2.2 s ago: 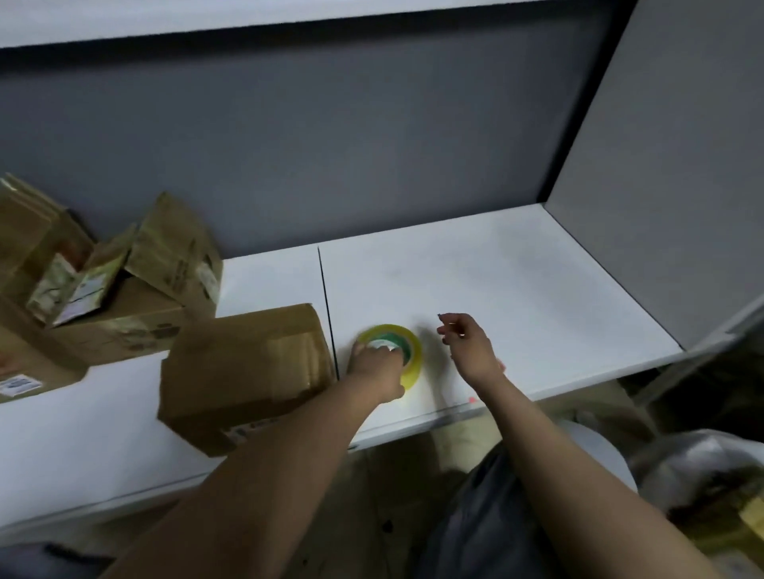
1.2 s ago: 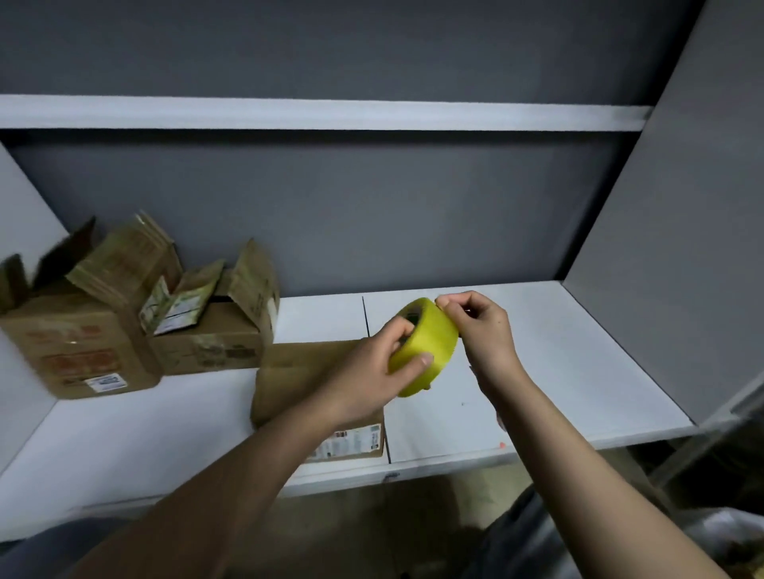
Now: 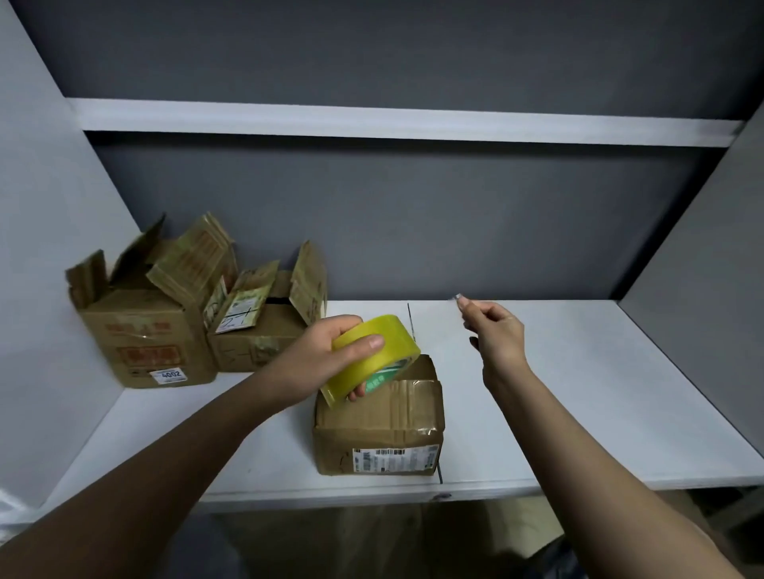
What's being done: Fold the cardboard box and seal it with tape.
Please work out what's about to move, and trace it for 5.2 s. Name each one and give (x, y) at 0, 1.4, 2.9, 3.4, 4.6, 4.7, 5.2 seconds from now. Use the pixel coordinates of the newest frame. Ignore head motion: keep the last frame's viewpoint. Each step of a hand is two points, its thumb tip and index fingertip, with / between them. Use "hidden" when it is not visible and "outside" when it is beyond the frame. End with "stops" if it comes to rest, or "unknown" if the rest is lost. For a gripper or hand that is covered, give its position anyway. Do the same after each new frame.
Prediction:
yellow packing tape roll: (370, 358) (321, 367) (316, 370) stops
left hand: (382, 340)/(370, 353) (346, 331)/(320, 348) (346, 338)/(323, 353) (350, 338)/(329, 348) (351, 341)/(327, 350) stops
right hand: (457, 297)/(463, 310) (435, 364)/(430, 361) (440, 371)/(438, 368) (436, 371)/(434, 373) (442, 347)/(440, 351) (441, 347)/(439, 350) (441, 344)/(435, 344)

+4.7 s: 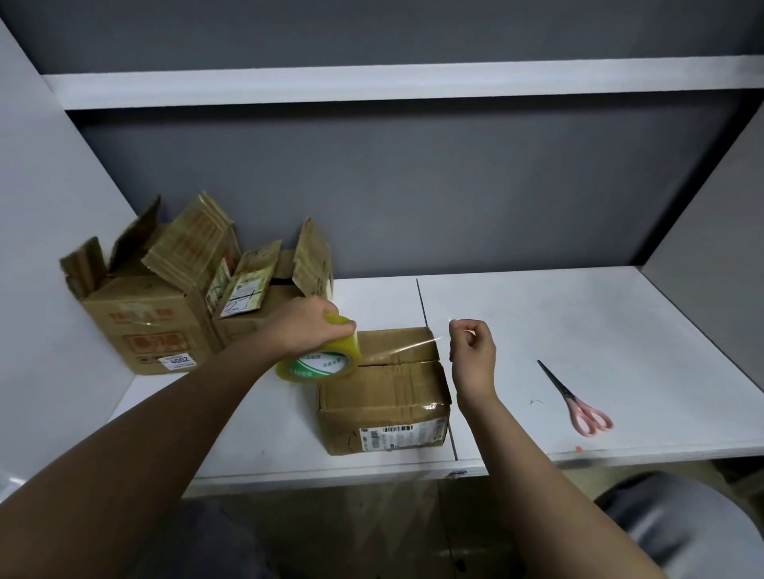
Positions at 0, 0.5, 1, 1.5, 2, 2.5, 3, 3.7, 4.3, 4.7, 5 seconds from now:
left hand: (356, 322)/(332, 333) (353, 321)/(328, 333) (353, 322)/(329, 334) (353, 323)/(329, 333) (352, 320)/(328, 335) (358, 325)/(329, 337) (357, 323)/(334, 335) (371, 327)/(344, 338) stops
right hand: (453, 323)/(451, 326) (453, 320)/(446, 321) (450, 324)/(451, 323) (454, 332)/(444, 325) (461, 340)/(449, 313) (449, 328)/(450, 345) (450, 338)/(447, 348) (452, 348)/(448, 361) (437, 349)/(443, 370) (453, 364)/(457, 359) (392, 412)/(406, 332)

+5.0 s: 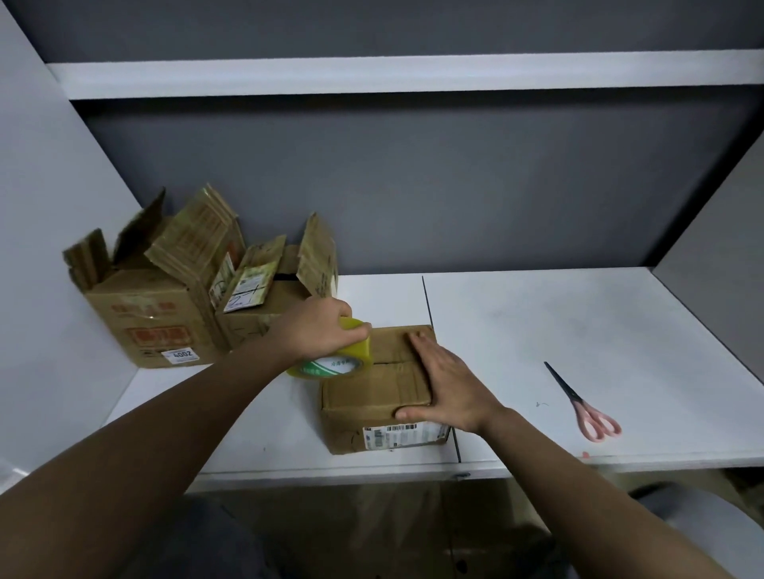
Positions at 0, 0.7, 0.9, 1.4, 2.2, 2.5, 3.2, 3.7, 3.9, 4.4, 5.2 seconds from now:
yellow packing tape roll: (330, 352) (293, 351) (288, 356) (286, 358) (292, 360) (292, 360) (290, 363) (351, 380) (354, 379) (339, 415) (355, 416)
small closed cardboard box: (383, 390) (381, 386) (382, 386) (381, 386) (383, 386) (384, 385) (388, 385) (429, 364) (431, 362) (419, 361) (419, 358)
left hand: (371, 322)/(341, 335) (341, 333)/(329, 324) (340, 337)/(324, 330) (336, 339)/(321, 335) (338, 342)/(326, 336) (339, 344)/(327, 337) (336, 345)/(317, 344) (370, 346)/(375, 341) (368, 348)/(375, 336) (366, 382)/(346, 380) (377, 388)/(353, 388)
right hand: (395, 413)/(411, 330) (397, 404)/(402, 337) (396, 404)/(399, 340) (382, 405)/(390, 330) (368, 404)/(382, 334) (369, 399)/(384, 343) (331, 409)/(354, 346) (399, 385)/(396, 334) (392, 380)/(399, 335) (394, 382)/(389, 340) (379, 362)/(389, 337)

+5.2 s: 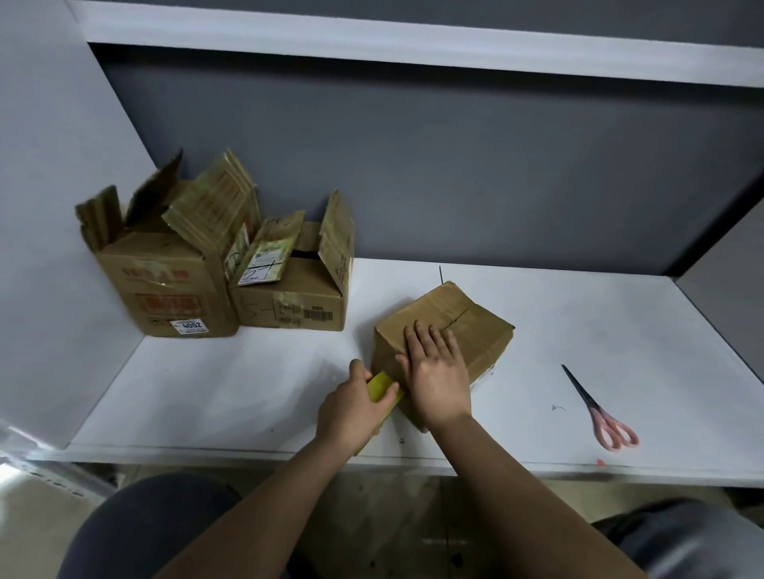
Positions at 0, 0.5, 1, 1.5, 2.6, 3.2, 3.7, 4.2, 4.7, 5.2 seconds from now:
yellow packing tape roll: (374, 406) (373, 415) (377, 427) (382, 418) (389, 408) (389, 408) (392, 414) (382, 420) stops
pink-handled scissors: (599, 411) (599, 411) (599, 411) (599, 411) (599, 411) (596, 409) (549, 436) (474, 422) (447, 404) (449, 401)
left hand: (397, 379)/(371, 376) (394, 378)/(365, 380) (387, 392)/(379, 407) (385, 392)/(379, 393) (573, 356)/(560, 334) (563, 394)/(559, 370) (404, 394)/(375, 359) (393, 417)/(379, 379) (388, 419)/(376, 377) (386, 426)/(372, 382)
right hand: (400, 352)/(411, 326) (398, 352)/(409, 323) (401, 354)/(409, 323) (408, 361)/(413, 316) (620, 391)/(610, 375) (609, 415)/(614, 425) (561, 464)/(560, 466) (465, 430)/(498, 446) (436, 412)/(460, 427) (444, 419)/(451, 412)

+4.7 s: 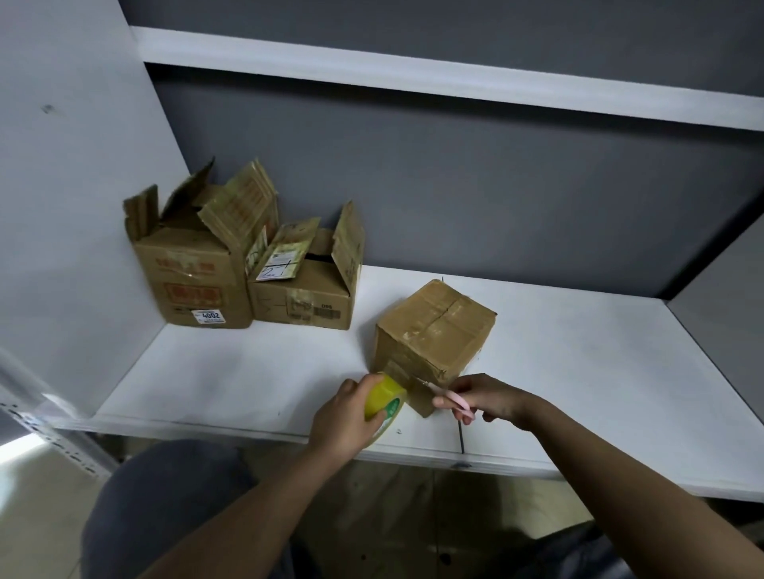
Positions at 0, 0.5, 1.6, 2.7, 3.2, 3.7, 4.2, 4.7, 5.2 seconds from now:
yellow packing tape roll: (378, 406) (378, 405) (526, 392) (516, 403) stops
small closed cardboard box: (432, 343) (432, 343) (432, 343) (439, 338) (433, 338) (424, 350) (418, 373) (408, 377) (408, 377)
pink-handled scissors: (441, 392) (443, 391) (585, 413) (575, 413) stops
left hand: (387, 406)/(378, 367) (384, 412)/(374, 372) (521, 404)/(545, 387) (400, 331)/(400, 299) (399, 351)/(395, 317) (404, 377)/(388, 339) (400, 353)/(393, 327) (417, 370)/(416, 330) (407, 364)/(413, 355)
right hand: (430, 398)/(451, 412) (437, 407)/(445, 401) (593, 418)/(598, 426) (411, 337)/(424, 312) (403, 353)/(418, 319) (412, 379)/(418, 340) (419, 360)/(404, 347) (423, 323)/(435, 316) (426, 312)/(428, 329)

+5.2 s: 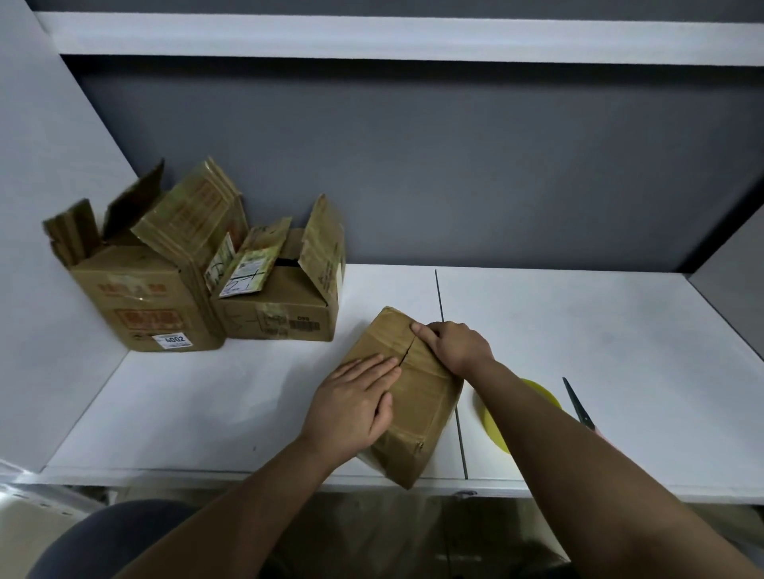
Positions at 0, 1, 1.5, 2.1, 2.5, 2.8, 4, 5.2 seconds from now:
yellow packing tape roll: (521, 413) (521, 413) (521, 413) (521, 413) (521, 415) (524, 410) (538, 401) (528, 406)
small closed cardboard box: (399, 394) (397, 392) (406, 397) (414, 389) (408, 378) stops
left hand: (390, 390)/(399, 375) (393, 389)/(361, 337) (373, 365)/(341, 344) (408, 328)/(391, 301) (540, 446)/(534, 413) (543, 437)/(538, 423) (577, 476)/(564, 398) (585, 489)/(557, 408)
right hand: (413, 320)/(419, 337) (436, 372)/(465, 319) (447, 380)/(448, 348) (501, 370)/(486, 373) (608, 421)/(592, 419) (578, 421)/(582, 404) (555, 426)/(566, 382) (572, 404)/(565, 400)

